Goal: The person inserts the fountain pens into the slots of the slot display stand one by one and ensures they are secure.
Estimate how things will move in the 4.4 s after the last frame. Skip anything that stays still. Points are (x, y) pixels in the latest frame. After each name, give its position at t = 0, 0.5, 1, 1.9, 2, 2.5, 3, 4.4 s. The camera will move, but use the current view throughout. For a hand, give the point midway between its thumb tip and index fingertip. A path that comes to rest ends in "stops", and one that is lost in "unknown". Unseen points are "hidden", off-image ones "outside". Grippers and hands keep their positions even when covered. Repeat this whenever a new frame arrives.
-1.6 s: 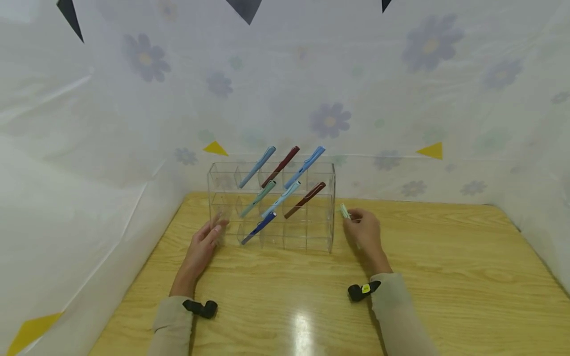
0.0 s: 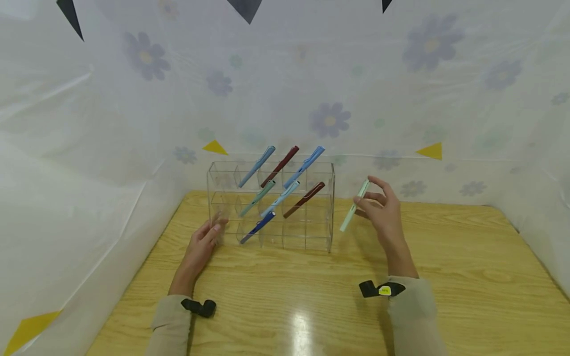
pale mint green fountain pen: (354, 206) (353, 198) (336, 199) (306, 209) (304, 210) (289, 218) (280, 226) (280, 229)
right hand: (364, 187) (367, 180) (354, 182) (324, 194) (321, 196) (305, 207) (297, 214) (313, 212)

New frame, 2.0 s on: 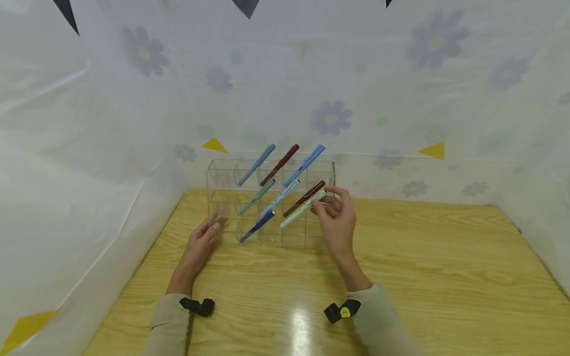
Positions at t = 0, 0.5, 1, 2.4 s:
pale mint green fountain pen: (304, 209) (288, 217) (280, 225) (280, 228)
right hand: (321, 195) (305, 206) (297, 213) (313, 211)

